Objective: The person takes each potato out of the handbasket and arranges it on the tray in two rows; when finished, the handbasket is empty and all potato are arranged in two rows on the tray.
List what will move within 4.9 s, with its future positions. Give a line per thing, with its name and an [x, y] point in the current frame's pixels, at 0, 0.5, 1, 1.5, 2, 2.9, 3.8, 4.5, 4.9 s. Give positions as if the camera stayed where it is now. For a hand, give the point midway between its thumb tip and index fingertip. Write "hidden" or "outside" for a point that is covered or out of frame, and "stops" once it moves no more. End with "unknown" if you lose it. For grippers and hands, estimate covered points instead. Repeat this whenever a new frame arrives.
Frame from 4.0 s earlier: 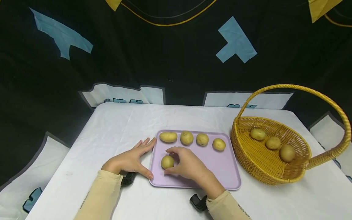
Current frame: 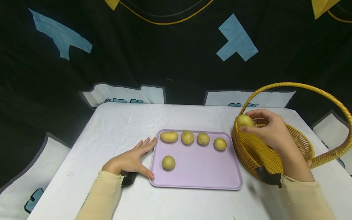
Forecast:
oval yellow potato: [245, 122] [217, 136] [199, 149] [189, 161] stops
right hand: [238, 121] [210, 136] [192, 150] [183, 162] [182, 162] [195, 150] [227, 138] [254, 137] [263, 139]

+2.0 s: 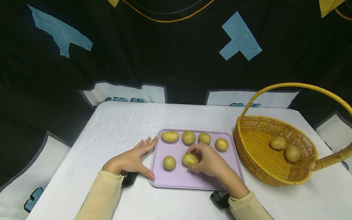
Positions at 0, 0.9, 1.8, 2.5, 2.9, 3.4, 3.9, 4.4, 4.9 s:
oval yellow potato: [278, 143] [278, 143] [278, 143] [278, 143] [278, 143] [277, 143] [273, 143] [272, 142] [265, 133]
right hand: [183, 162] [197, 150] [229, 138] [256, 138] [265, 140] [269, 142] [264, 143] [263, 140] [255, 133]

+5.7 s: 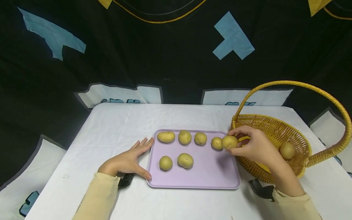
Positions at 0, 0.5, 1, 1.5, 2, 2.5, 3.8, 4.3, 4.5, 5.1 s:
oval yellow potato: [230, 142] [211, 158] [208, 161] stops
large yellow-brown potato: [287, 150] [287, 150] [287, 150] [287, 150] [287, 150] [287, 150] hidden [275, 150] [273, 148] [267, 143]
right hand: [223, 144] [203, 160] [200, 162] [199, 162] [204, 156] [228, 144] unknown

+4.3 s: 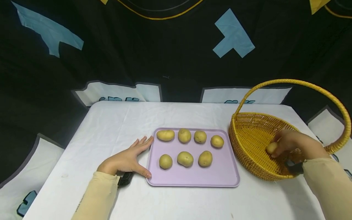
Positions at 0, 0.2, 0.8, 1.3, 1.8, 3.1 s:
large yellow-brown potato: [274, 149] [272, 147] [267, 141] [252, 142] [229, 156] [221, 163]

